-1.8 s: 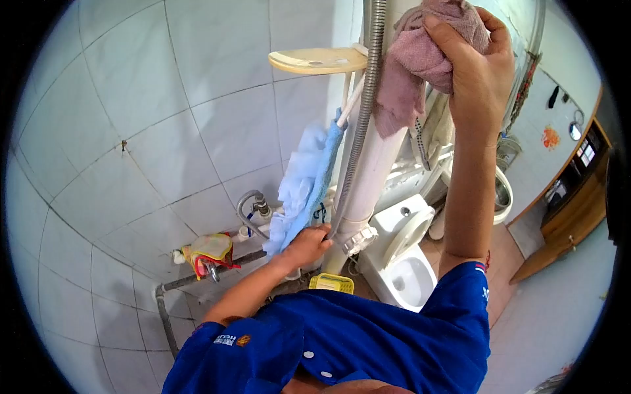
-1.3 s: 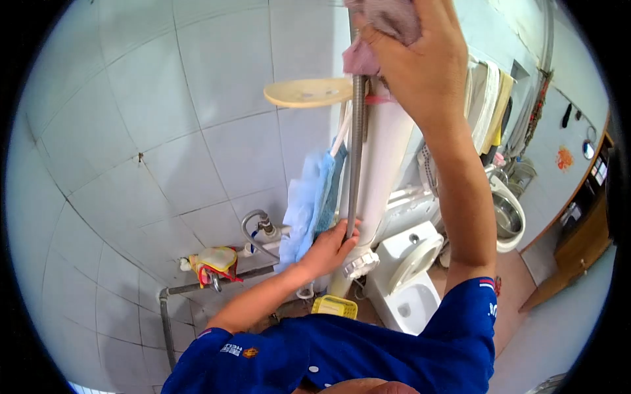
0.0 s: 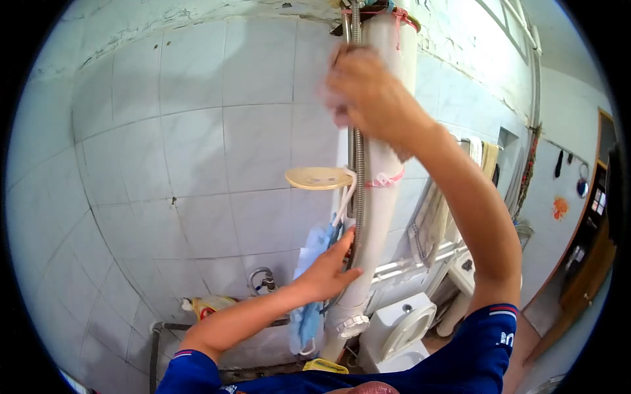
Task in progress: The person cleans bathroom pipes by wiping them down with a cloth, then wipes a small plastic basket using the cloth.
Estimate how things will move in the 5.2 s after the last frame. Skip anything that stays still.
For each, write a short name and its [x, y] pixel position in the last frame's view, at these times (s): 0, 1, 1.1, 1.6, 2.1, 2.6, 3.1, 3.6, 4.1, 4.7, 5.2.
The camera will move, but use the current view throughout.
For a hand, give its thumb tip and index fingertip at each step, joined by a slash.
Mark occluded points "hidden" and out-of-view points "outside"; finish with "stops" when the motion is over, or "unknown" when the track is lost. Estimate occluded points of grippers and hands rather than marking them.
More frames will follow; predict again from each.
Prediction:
pink cleaning cloth: [340, 98] [369, 112] [359, 83] [350, 64] [357, 92] outside outside outside outside outside outside
left hand: [359, 272]/[350, 227] [378, 112]/[379, 108] [361, 86]/[361, 80] [363, 86]/[359, 73] [362, 113]/[359, 93] [345, 5]/outside [399, 0]/[398, 7] outside outside outside outside
right hand: [349, 97]/[338, 88] [402, 96]/[371, 89] [404, 97]/[379, 83] [383, 78]/[388, 46] [389, 83]/[391, 51] [387, 82]/[382, 63] [386, 84]/[380, 70] [385, 81]/[385, 60] [363, 29]/outside stops

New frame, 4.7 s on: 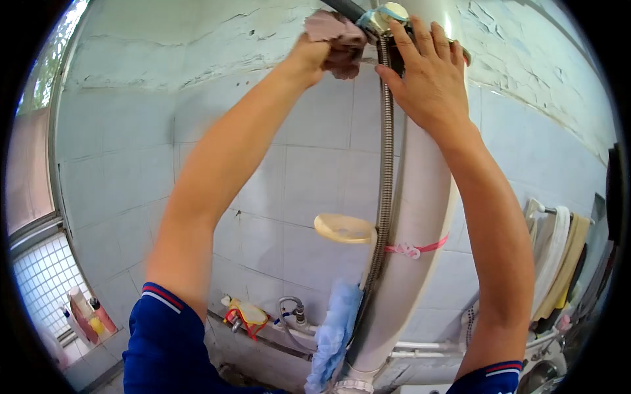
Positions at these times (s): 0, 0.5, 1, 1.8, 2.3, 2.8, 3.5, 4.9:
pink cleaning cloth: [337, 41] [348, 4] [333, 1] hidden hidden hidden [273, 7] [312, 33]
left hand: [348, 28]/[354, 36] outside outside unknown

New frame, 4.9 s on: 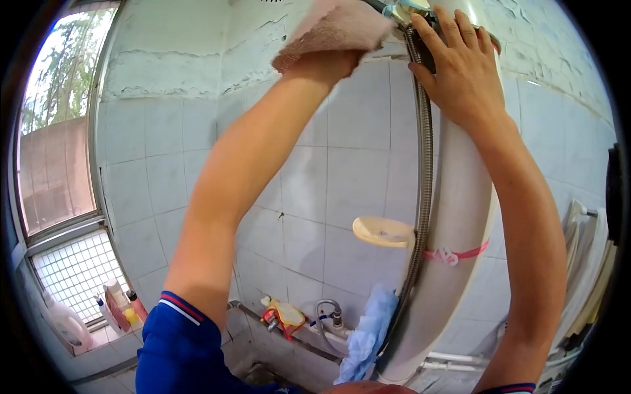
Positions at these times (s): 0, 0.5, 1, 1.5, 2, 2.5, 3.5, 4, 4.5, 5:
pink cleaning cloth: [333, 33] [340, 29] [363, 42] [368, 44] [315, 28] [275, 16] [334, 49] [391, 94] [394, 146] [381, 217]
left hand: [383, 35]/[375, 32] outside [362, 18]/outside [346, 5]/outside outside outside [379, 34]/[370, 28] [422, 94]/[411, 72] [409, 178]/[406, 169] [399, 222]/[393, 198]

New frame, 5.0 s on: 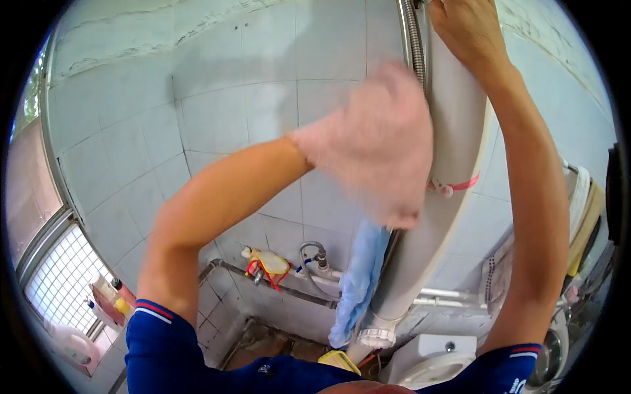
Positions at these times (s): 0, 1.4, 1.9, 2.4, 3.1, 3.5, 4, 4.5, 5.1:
pink cleaning cloth: [375, 146] [389, 186] hidden hidden [389, 152] [409, 174] [347, 199] [325, 187] [481, 230]
left hand: [394, 151]/[388, 125] [315, 177]/[327, 154] unknown
right hand: outside [392, 94]/[379, 78] unknown

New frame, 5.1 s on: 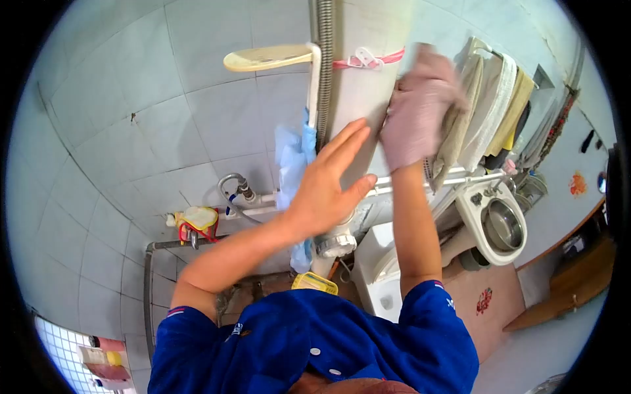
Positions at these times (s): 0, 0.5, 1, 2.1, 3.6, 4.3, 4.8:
pink cleaning cloth: [421, 106] [431, 51] outside outside outside outside [430, 14]
left hand: [367, 181]/[367, 136] [365, 153]/[353, 116] [369, 156]/[371, 129] [404, 55]/[418, 44] [400, 59]/[412, 48] stops
right hand: [417, 90]/[405, 86] [407, 22]/[412, 9] outside outside unknown

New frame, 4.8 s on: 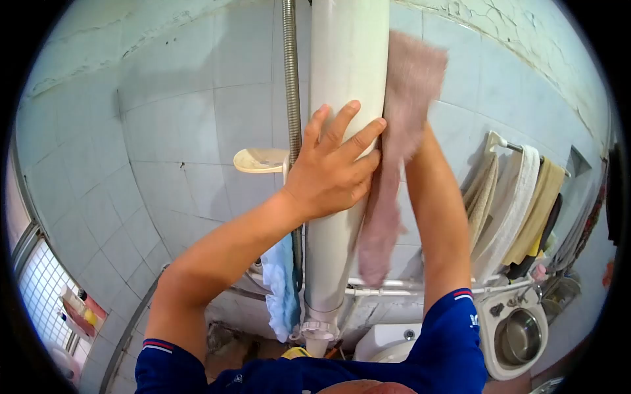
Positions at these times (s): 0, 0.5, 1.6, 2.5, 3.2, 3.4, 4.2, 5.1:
pink cleaning cloth: [406, 118] [376, 212] [349, 247] [396, 275] [392, 155] [391, 183] [349, 303] [346, 304]
left hand: [363, 170]/[373, 161] [363, 165]/[379, 151] [318, 278]/[325, 259] [356, 213]/[362, 207] [359, 217]/[368, 215] [358, 216]/[366, 216] [359, 213]/[365, 213] [357, 221]/[359, 225]
right hand: [378, 30]/[376, 17] [345, 120]/[347, 97] [343, 211]/[354, 189] [472, 284]/[454, 234] [392, 64]/[374, 57] [386, 76]/[361, 67] [332, 253]/[324, 253] [351, 278]/[339, 278]

